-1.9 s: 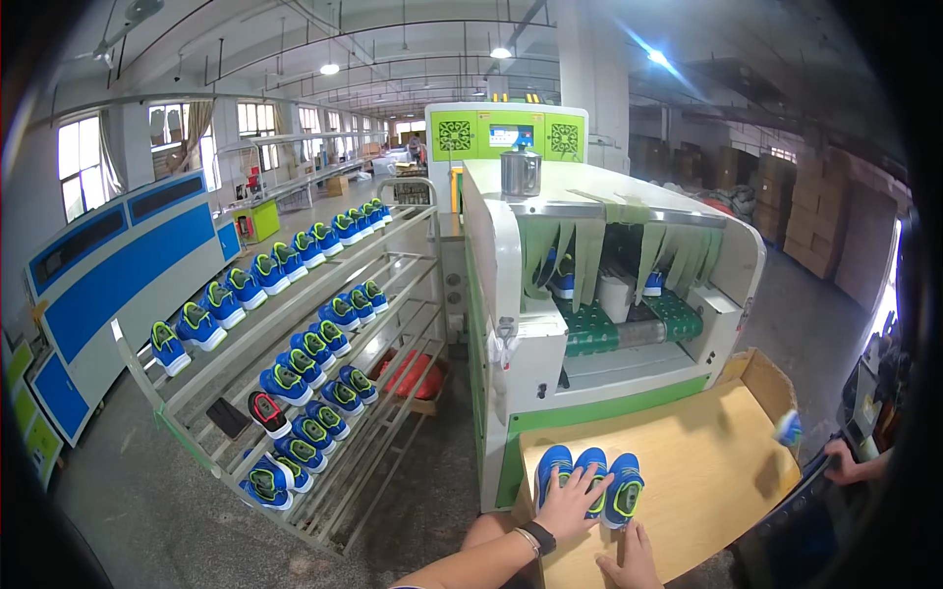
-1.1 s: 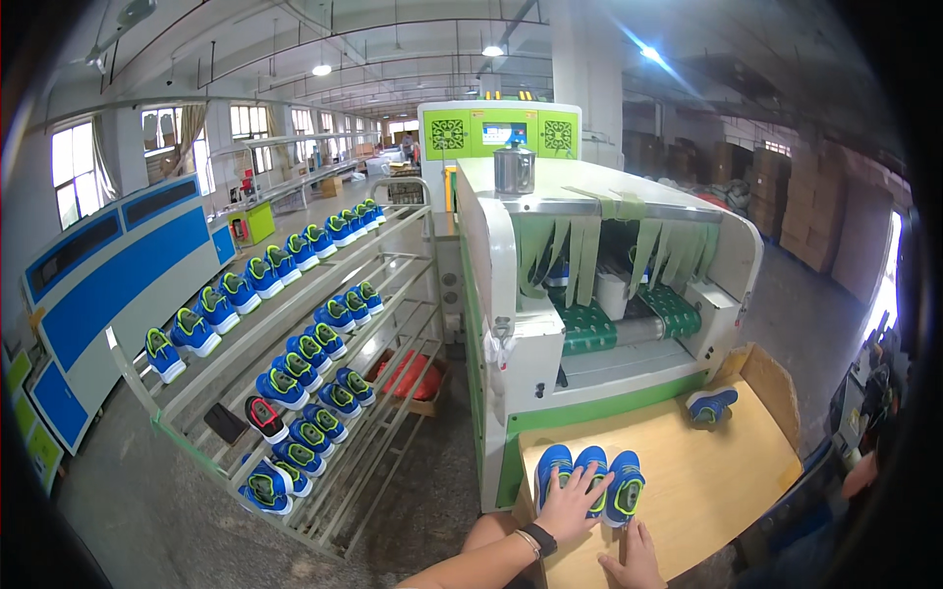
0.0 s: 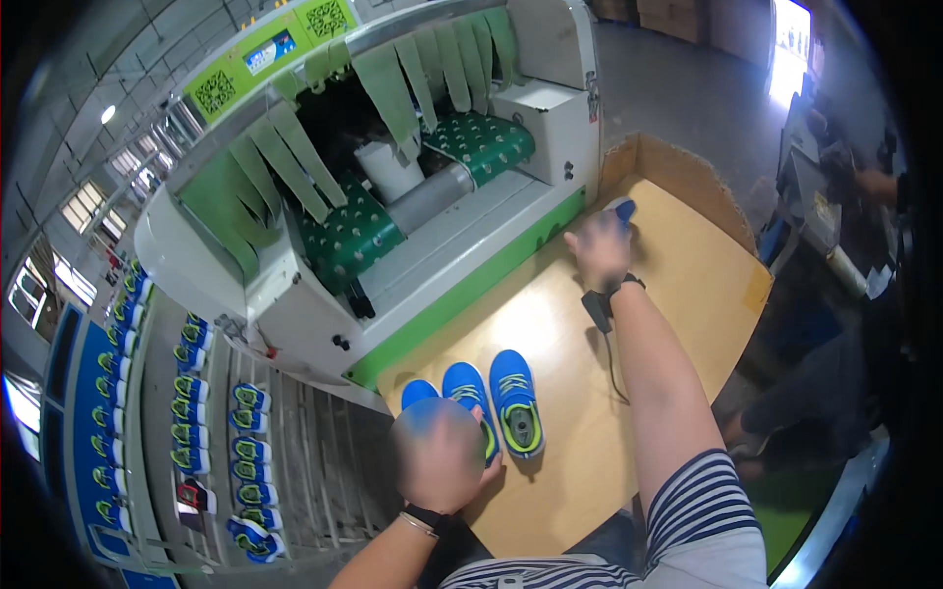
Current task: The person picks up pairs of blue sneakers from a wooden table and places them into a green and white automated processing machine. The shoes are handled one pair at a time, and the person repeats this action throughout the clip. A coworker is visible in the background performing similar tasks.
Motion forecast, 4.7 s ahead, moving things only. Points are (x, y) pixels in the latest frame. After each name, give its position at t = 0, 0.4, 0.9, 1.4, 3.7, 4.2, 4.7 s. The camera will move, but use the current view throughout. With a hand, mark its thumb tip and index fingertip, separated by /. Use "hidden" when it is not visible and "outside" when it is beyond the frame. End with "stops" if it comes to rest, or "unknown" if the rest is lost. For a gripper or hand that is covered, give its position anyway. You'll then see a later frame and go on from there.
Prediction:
blue sneaker with lime trim: (420, 399) (420, 399) (420, 399) (420, 399) (420, 399) (420, 399) (433, 422)
blue sneaker with lime trim: (469, 403) (469, 403) (469, 403) (469, 403) (403, 332) (321, 205) (321, 205)
blue sneaker with lime trim: (516, 402) (516, 402) (519, 383) (324, 215) (305, 203) hidden hidden
blue sneaker with lime trim: (619, 218) (584, 385) (577, 376) (461, 120) (413, 124) hidden hidden
blue sneaker with lime trim: hidden hidden (734, 237) (734, 237) (507, 267) (434, 129) (434, 129)
blue sneaker with lime trim: hidden hidden hidden hidden (833, 363) (833, 363) (578, 258)
left hand: (495, 457)/(478, 411) (523, 447)/(472, 395) (522, 395)/(493, 359) (330, 193)/(298, 181) (443, 377)/(380, 294) (369, 274)/(341, 225) (469, 453)/(419, 416)
right hand: (568, 240)/(582, 223) (592, 409)/(588, 364) (578, 388)/(608, 332) (483, 154)/(459, 107) (534, 291)/(565, 242) (494, 216)/(481, 166) (556, 251)/(572, 214)

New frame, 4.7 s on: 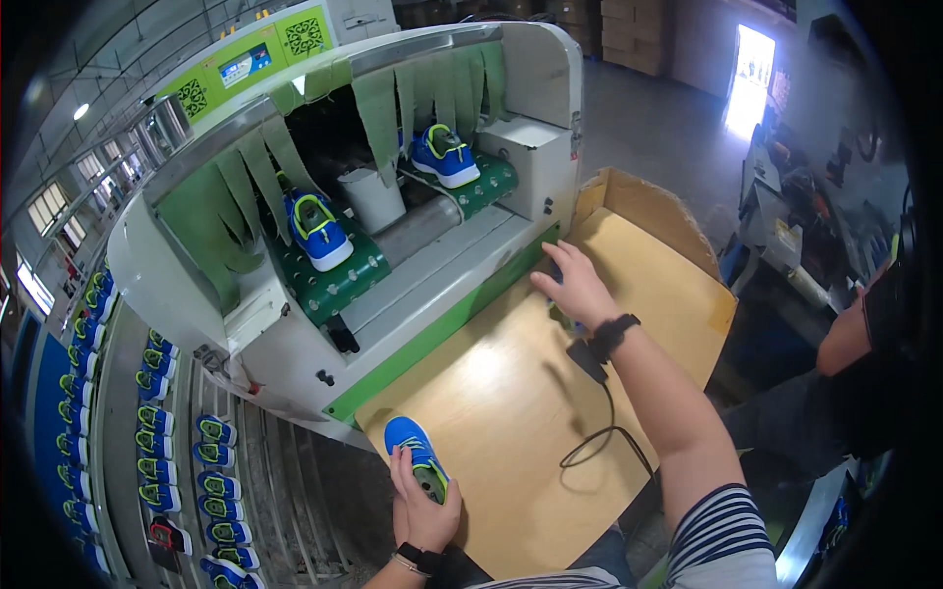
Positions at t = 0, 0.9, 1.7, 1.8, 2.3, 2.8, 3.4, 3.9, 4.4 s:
blue sneaker with lime trim: (417, 456) (436, 463) (323, 244) (322, 239) (311, 225) stops
blue sneaker with lime trim: (561, 292) (497, 453) (454, 160) (451, 158) (441, 147) stops
blue sneaker with lime trim: hidden hidden hidden (828, 236) (828, 236) (828, 236) (497, 410) (481, 430) (481, 430)
left hand: (456, 485)/(403, 452) (482, 500)/(422, 450) (356, 253)/(291, 225) (358, 252)/(290, 228) (468, 475)/(430, 439) (474, 471)/(437, 434) (481, 454)/(448, 421) (489, 471)/(448, 424) (525, 503)/(491, 453)
right hand: (533, 284)/(546, 248) (510, 486)/(519, 422) (464, 182)/(481, 145) (462, 182)/(476, 141) (546, 522)/(533, 484) (523, 310)/(532, 288) (525, 387)/(520, 354) (542, 492)/(544, 449) (546, 493)/(548, 454)

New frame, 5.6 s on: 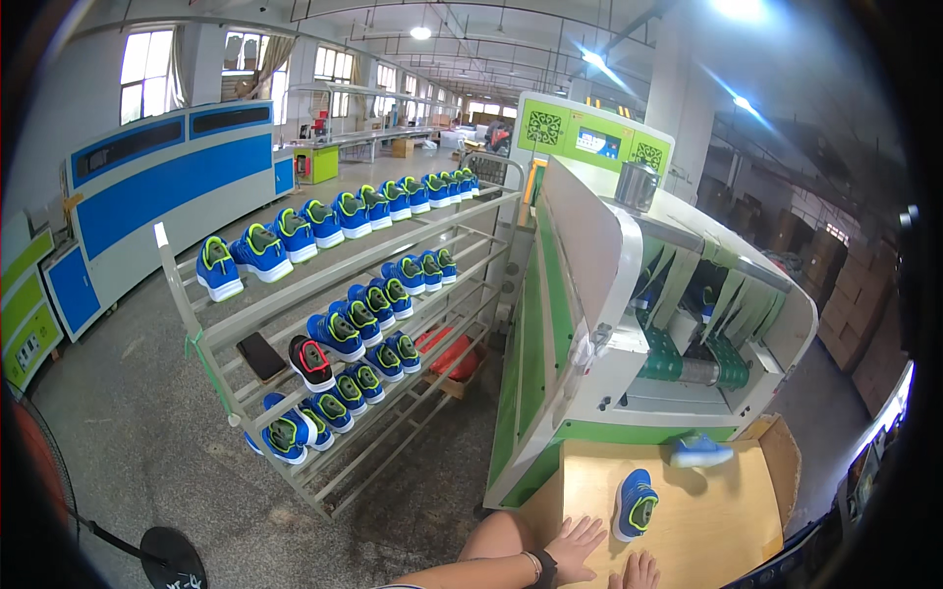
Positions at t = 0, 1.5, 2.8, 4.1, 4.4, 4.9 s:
blue sneaker with lime trim: (635, 504) (635, 504) (635, 504) (635, 504) (635, 504) (634, 481)
blue sneaker with lime trim: (700, 452) (700, 452) (658, 505) (646, 497) (635, 497) (634, 501)
blue sneaker with lime trim: hidden hidden hidden (682, 461) (694, 476) (664, 506)
left hand: (588, 580)/(601, 533) (577, 580)/(587, 531) (572, 578)/(583, 529) (627, 527)/(633, 487) (623, 524)/(624, 482) (628, 500)/(628, 459)
right hand: (615, 577)/(635, 556) (602, 578)/(625, 559) (622, 521)/(658, 507) (663, 471)/(681, 476) (659, 497)/(698, 482) (627, 528)/(663, 512)

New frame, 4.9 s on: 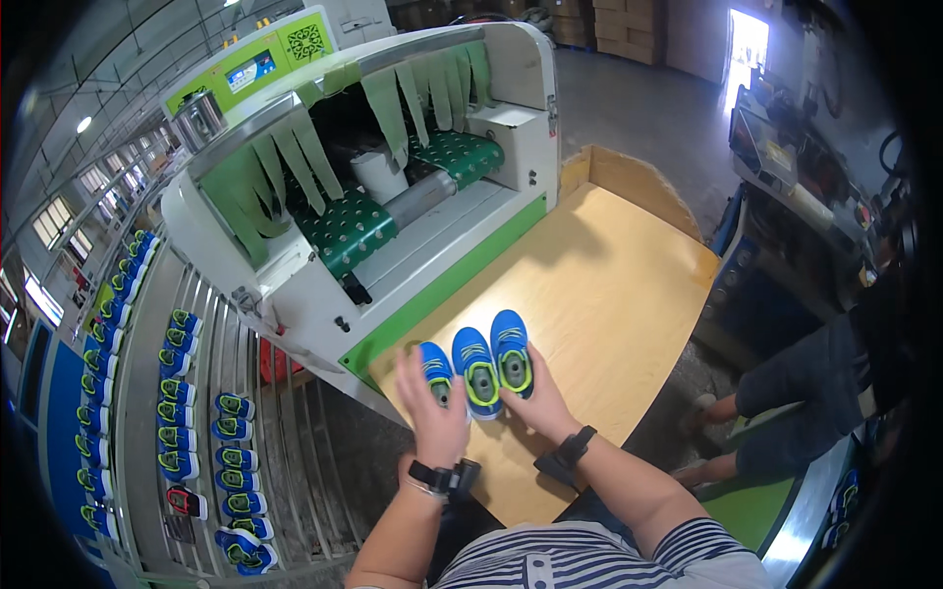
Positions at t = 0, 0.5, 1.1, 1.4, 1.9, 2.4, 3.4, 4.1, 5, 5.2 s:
blue sneaker with lime trim: (435, 375) (429, 388) (407, 403) (406, 405) (432, 388) (418, 383) (417, 321) stops
blue sneaker with lime trim: (511, 353) (506, 359) (506, 359) (506, 359) (506, 359) (506, 359) (480, 322) (323, 195) stops
blue sneaker with lime trim: hidden hidden hidden (706, 249) (706, 249) (592, 264) (564, 264) (416, 130) stops
blue sneaker with lime trim: hidden hidden hidden hidden hidden (801, 165) (801, 165) (801, 165) (589, 340) (573, 338)
left hand: (462, 383)/(418, 350) (443, 389)/(416, 368) (452, 382)/(424, 365) (453, 383)/(425, 367) (445, 389)/(416, 370) (437, 397)/(404, 376) (469, 321)/(457, 296) (459, 353)/(425, 295) (496, 390)/(454, 354) (511, 391)/(467, 354)
right hand: (504, 391)/(530, 344) (525, 457)/(527, 410) (531, 457)/(533, 408) (530, 459)/(535, 410) (536, 457)/(533, 414) (606, 294)/(617, 260) (573, 293)/(593, 258) (486, 372)/(465, 344) (618, 336)/(610, 310) (568, 393)/(600, 342)

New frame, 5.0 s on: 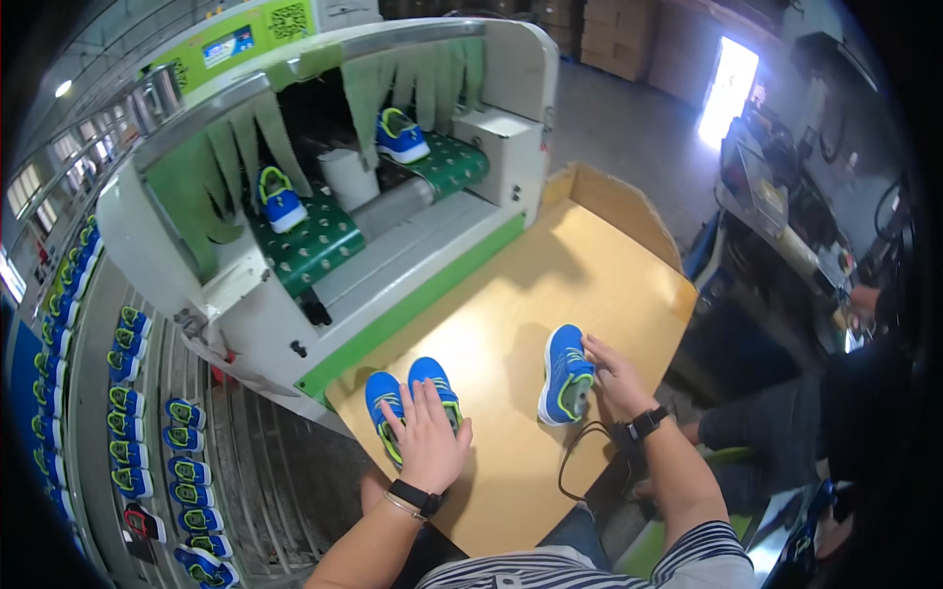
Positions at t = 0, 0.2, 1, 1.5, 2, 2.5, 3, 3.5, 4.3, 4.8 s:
blue sneaker with lime trim: (387, 411) (387, 411) (387, 411) (383, 410) (391, 431) (394, 427) (392, 421) (396, 418) (313, 200) (290, 203)
blue sneaker with lime trim: (435, 389) (443, 398) (289, 213) (270, 210) (270, 210) (270, 210) (270, 210) (270, 210) hidden hidden
blue sneaker with lime trim: (566, 374) (555, 379) (431, 137) (407, 139) (407, 139) (407, 139) (407, 139) (407, 139) hidden hidden
blue sneaker with lime trim: hidden hidden hidden hidden (769, 364) (769, 364) (769, 364) (470, 310) (444, 122) (419, 145)
left hand: (465, 423)/(421, 383) (480, 424)/(436, 384) (302, 212)/(258, 193) (425, 431)/(393, 396) (436, 444)/(367, 397) (439, 461)/(368, 407) (424, 451)/(369, 408) (436, 452)/(375, 407) (335, 220)/(271, 195) (466, 499)/(439, 447)
right hand: (594, 369)/(587, 341) (541, 428)/(576, 375) (436, 164)/(455, 125) (529, 492)/(524, 442) unknown

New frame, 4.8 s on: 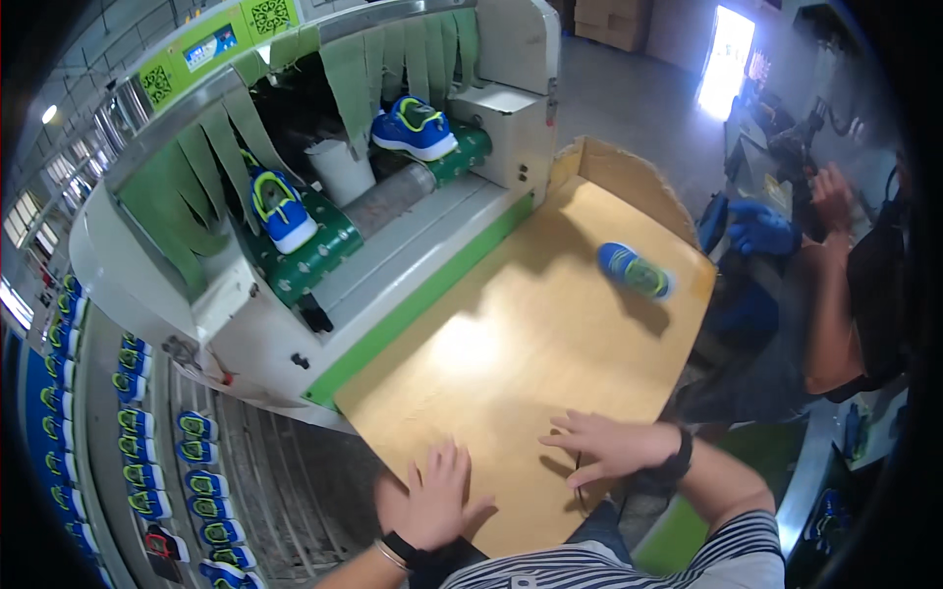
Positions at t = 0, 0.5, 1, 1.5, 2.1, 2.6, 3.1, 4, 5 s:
blue sneaker with lime trim: (635, 269) (635, 269) (635, 269) (635, 269) (635, 269) (663, 375) (586, 448) (456, 468) (413, 430)
blue sneaker with lime trim: hidden hidden hidden hidden hidden hidden (800, 347) (476, 354) (479, 429)
left hand: (489, 500)/(459, 448) (496, 502)/(464, 454) (481, 497)/(450, 451) (417, 468)/(422, 468) (405, 483)/(409, 483) (410, 491)/(360, 461) (491, 501)/(460, 449) (461, 487)/(408, 444) (416, 441)/(376, 408)
right hand: (569, 489)/(542, 438) (552, 500)/(549, 440) (536, 493)/(544, 438) (532, 484)/(542, 432) (523, 488)/(537, 440) (630, 405)/(676, 369) (576, 475)/(594, 425) (481, 403)/(487, 359) (448, 429)/(449, 385)

